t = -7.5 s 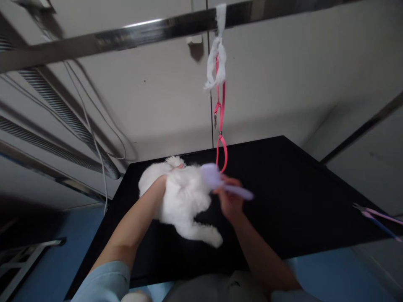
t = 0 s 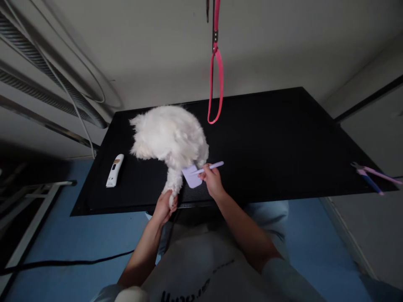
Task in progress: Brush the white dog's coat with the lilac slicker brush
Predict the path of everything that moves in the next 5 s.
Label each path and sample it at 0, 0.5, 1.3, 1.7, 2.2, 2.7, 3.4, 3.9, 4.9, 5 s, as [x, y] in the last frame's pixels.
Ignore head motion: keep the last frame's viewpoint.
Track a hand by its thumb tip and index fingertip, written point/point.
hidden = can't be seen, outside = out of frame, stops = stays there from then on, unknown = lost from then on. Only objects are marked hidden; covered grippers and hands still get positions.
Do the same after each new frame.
lilac slicker brush: [197, 174] [194, 172] [190, 171] [190, 168] [195, 168] [194, 174] [187, 188] [191, 178] [196, 175] [191, 183]
left hand: [174, 189]/[174, 196] [171, 192]/[169, 200] [170, 195]/[177, 192] [170, 194]/[177, 192] [172, 189]/[173, 197] [173, 182]/[177, 193] [177, 185]/[178, 193] [178, 183]/[181, 191] stops
right hand: [199, 166]/[200, 170] [194, 165]/[195, 170] [195, 164]/[194, 167] [193, 164]/[192, 173] [196, 162]/[197, 168] [196, 164]/[198, 168] [191, 167]/[192, 172] [195, 164]/[196, 167] stops

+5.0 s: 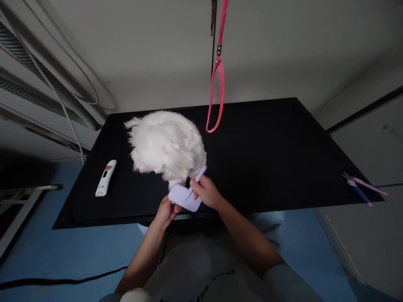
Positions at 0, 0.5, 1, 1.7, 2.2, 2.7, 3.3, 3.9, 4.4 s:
lilac slicker brush: [188, 195] [217, 181] [216, 165] [204, 183] [199, 194] [201, 189] [194, 192] [197, 191] [205, 184]
left hand: [177, 195]/[175, 200] [200, 171]/[193, 165] [194, 185]/[194, 180] [197, 201]/[197, 195] [191, 200]/[194, 200] [183, 202]/[185, 207] [176, 206]/[176, 212] [186, 208]/[187, 205] [191, 203]/[191, 197]
right hand: [194, 176]/[195, 179] [216, 180]/[218, 179] [215, 162]/[215, 161] [205, 174]/[205, 174] [206, 178]/[205, 179] [205, 178]/[205, 176] [200, 182]/[201, 179] [199, 184]/[198, 184] [206, 178]/[207, 178]

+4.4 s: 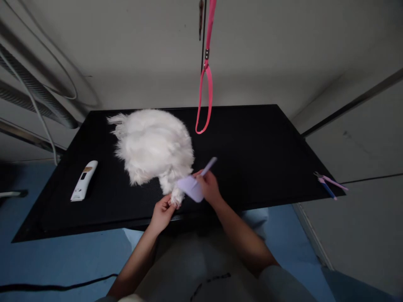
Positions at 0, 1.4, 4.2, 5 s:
lilac slicker brush: [195, 184] [201, 177] [191, 164] [239, 189]
small fluffy white dog: [155, 148] [156, 155] [157, 162] [162, 150]
left hand: [180, 203]/[180, 197] [172, 202]/[174, 195] [126, 179]/[135, 181] unknown
right hand: [196, 178]/[196, 178] [203, 170]/[204, 170] [194, 162]/[194, 161] [245, 186]/[244, 188]

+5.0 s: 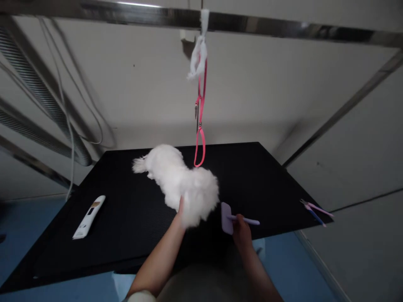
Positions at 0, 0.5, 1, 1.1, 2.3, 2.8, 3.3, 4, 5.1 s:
lilac slicker brush: [232, 218] [210, 231] [181, 209] [178, 200] [166, 176] [163, 166] [163, 183] [174, 183] [179, 189]
small fluffy white dog: [165, 184] [170, 175] [163, 169] [162, 167] [153, 141] [154, 137] [158, 137] [157, 133] [138, 141]
right hand: [237, 215]/[237, 216] [213, 237]/[213, 239] [178, 205]/[186, 204] [179, 203]/[186, 202] [164, 176]/[172, 177] [160, 179]/[164, 177] [158, 181]/[160, 183] [169, 186]/[170, 188] [180, 191]/[181, 192]

